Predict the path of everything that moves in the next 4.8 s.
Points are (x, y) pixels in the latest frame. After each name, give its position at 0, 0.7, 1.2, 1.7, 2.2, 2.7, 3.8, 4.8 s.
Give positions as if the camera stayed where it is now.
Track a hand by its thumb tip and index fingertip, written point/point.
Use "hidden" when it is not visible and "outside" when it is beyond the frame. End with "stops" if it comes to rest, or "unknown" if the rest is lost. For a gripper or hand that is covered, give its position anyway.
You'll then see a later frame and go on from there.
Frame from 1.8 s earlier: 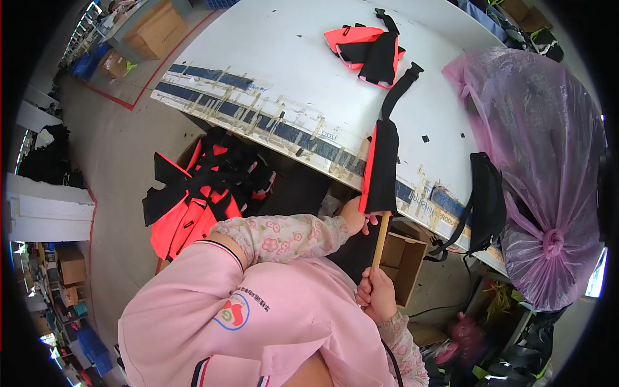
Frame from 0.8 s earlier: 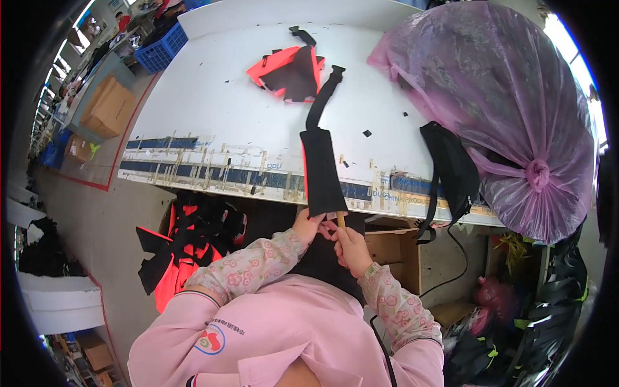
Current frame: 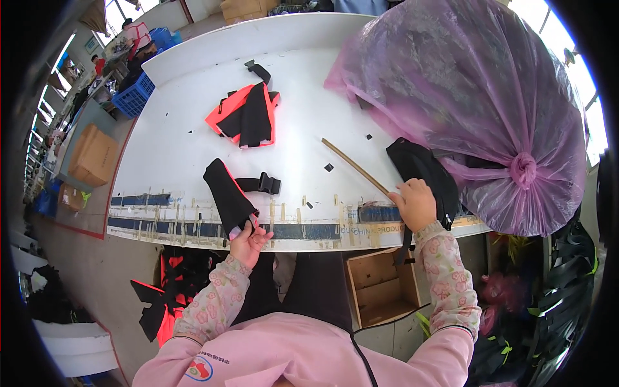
black and neon orange belt pouch with buckle strap: (229, 196) (243, 194) (263, 194) (275, 195) (289, 201) (292, 210) (287, 216) (283, 212)
wooden stick: (363, 172) (376, 178) stops
gray foam pad: hidden (420, 144) (287, 278) (288, 269) (279, 267) hidden hidden hidden
left hand: (247, 223)/(254, 222) (259, 225)/(273, 227) (277, 230)/(286, 223) (285, 232)/(291, 228) (292, 235)/(305, 234) (312, 255)/(318, 250) (301, 261)/(305, 261) (297, 255)/(299, 265)
right hand: (397, 192)/(403, 189) (439, 143)/(436, 146) (325, 292)/(320, 288) (317, 277)/(314, 273) (295, 278)/(280, 256) (304, 248)/(305, 247) (295, 268)/(296, 266) (292, 251)/(297, 251)

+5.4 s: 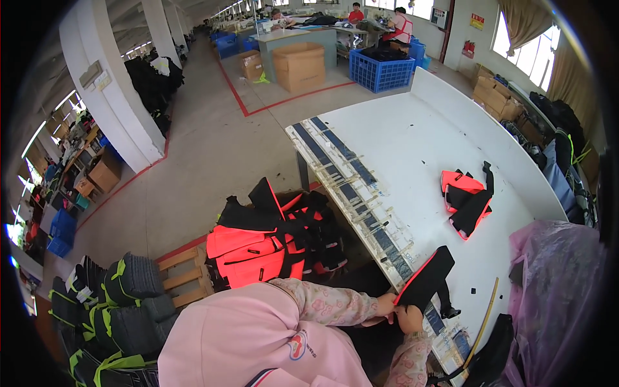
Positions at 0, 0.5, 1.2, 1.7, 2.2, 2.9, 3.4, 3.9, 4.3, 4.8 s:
black and neon orange belt pouch with buckle strap: (426, 279) (426, 282) (422, 271) (424, 270) (423, 273) (418, 269) (448, 277) (430, 271) (429, 260) (436, 263)
wooden stick: (486, 321) (486, 321) (486, 321) (486, 321) (486, 321) (486, 321) (486, 321) (488, 315) (485, 317) (437, 349)
left hand: (403, 309)/(404, 313) (400, 307)/(399, 315) (398, 301)/(399, 304) (404, 288)/(403, 296) (390, 307)/(389, 309) (399, 301)/(395, 307) (423, 269)/(427, 293) (436, 252)/(441, 254) (434, 235)/(438, 238) (439, 235)/(440, 237)
right hand: (402, 306)/(401, 308) (400, 303)/(398, 306) (402, 302)/(404, 292) (400, 305)/(410, 289) (402, 284)/(425, 268) (404, 304)/(415, 277) (442, 312)/(445, 312) (470, 348)/(480, 342) (469, 357)/(471, 354) outside

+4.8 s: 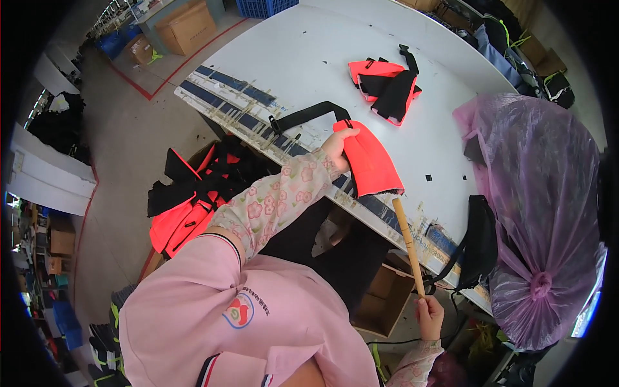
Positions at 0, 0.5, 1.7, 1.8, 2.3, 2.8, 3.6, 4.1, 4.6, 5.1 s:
black and neon orange belt pouch with buckle strap: (369, 161) (371, 167) (376, 185) (366, 167) (373, 188) (309, 140) (175, 231) hidden hidden hidden
wooden stick: (412, 253) (387, 260) (376, 250) (374, 245) (382, 252) (374, 225) (443, 191) (453, 201) stops
black and neon orange belt pouch with buckle strap: (395, 98) (395, 98) (395, 98) (395, 98) (395, 98) (395, 98) (395, 98) (395, 98) (409, 143) (377, 192)
left hand: (360, 129)/(364, 132) (363, 140)/(370, 142) (379, 173)/(382, 165) (367, 154)/(370, 145) (374, 181)/(378, 169) (303, 127)/(308, 116) (159, 232)/(168, 217) (365, 117)/(358, 117) (394, 153)/(395, 148) (347, 210)/(348, 199)
right hand: (422, 300)/(417, 304) (397, 305)/(392, 308) (373, 261)/(371, 263) (375, 268)/(374, 271) (378, 261)/(373, 263) (396, 261)/(395, 266) (451, 226)/(456, 224) (425, 205)/(434, 199) (422, 211)/(435, 203) (372, 227)/(377, 208)

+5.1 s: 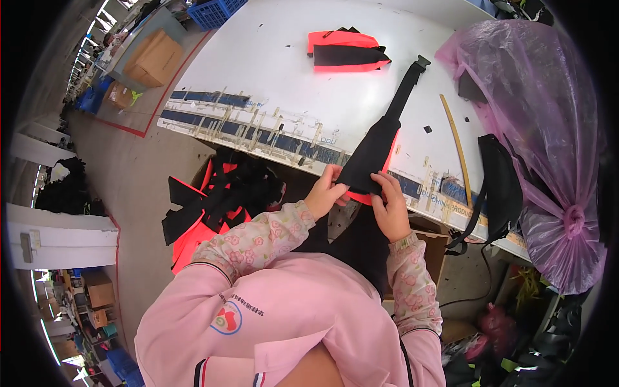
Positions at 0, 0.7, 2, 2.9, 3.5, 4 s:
left hand: (347, 186)/(346, 175) (355, 184)/(355, 176) (358, 188)/(364, 191) (367, 204)/(372, 205) (363, 197)/(374, 195) (368, 198)/(378, 197)
right hand: (377, 197)/(377, 177) (374, 200)/(381, 178) (372, 210)/(378, 183) (359, 164)/(379, 138) (359, 177)/(371, 147) (469, 198)/(473, 187)

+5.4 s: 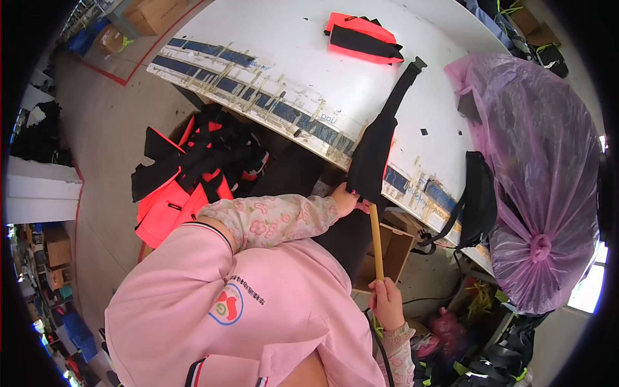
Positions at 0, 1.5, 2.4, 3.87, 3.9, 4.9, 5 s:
wooden stick: (376, 244) (371, 215) (366, 203) (370, 234) (368, 236) (369, 201) (375, 195)
black and neon orange belt pouch with buckle strap: (371, 160) (373, 152) (372, 153) (373, 149) (372, 149) (355, 120) (346, 92)
left hand: (364, 188)/(371, 190) (364, 188)/(373, 189) (360, 186)/(367, 189) (364, 181)/(368, 187) (363, 182)/(368, 188) (346, 157)/(349, 161) (342, 127)/(348, 139)
right hand: (380, 283)/(373, 291) (365, 238)/(354, 247) (362, 214)/(351, 223) (363, 270)/(355, 279) (363, 276)/(356, 286) (381, 238)/(376, 249) (398, 248)/(394, 252)

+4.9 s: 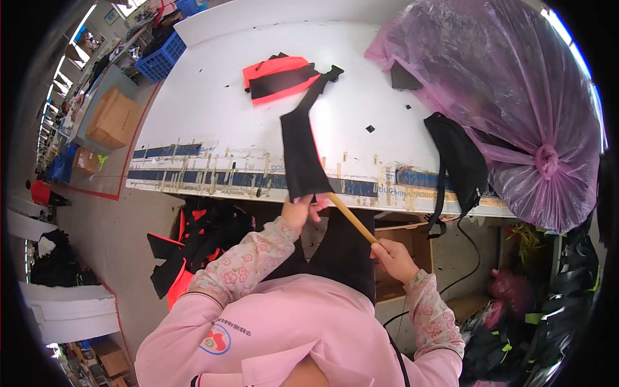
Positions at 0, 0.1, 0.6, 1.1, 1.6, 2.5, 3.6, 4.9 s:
wooden stick: (352, 219) (355, 211) (395, 149) stops
black and neon orange belt pouch with buckle strap: (303, 155) (280, 137) (326, 162) (322, 166) (323, 168) (332, 159) (340, 167) (336, 170)
gray foam pad: hidden hidden hidden hidden (457, 106) (348, 221) (337, 207) hidden
left hand: (311, 191)/(317, 193) (292, 169)/(304, 176) (324, 198)/(331, 204) (323, 202)/(329, 206) (325, 203)/(331, 210) (337, 187)/(345, 189) (349, 204)/(353, 197) (336, 219)/(343, 221)
right hand: (375, 248)/(376, 259) (395, 249)/(396, 254) (447, 155)/(448, 156) (463, 123)/(460, 109) (470, 116)/(469, 110) (382, 236)/(368, 220) (348, 215)/(346, 196) (333, 211)/(332, 207)

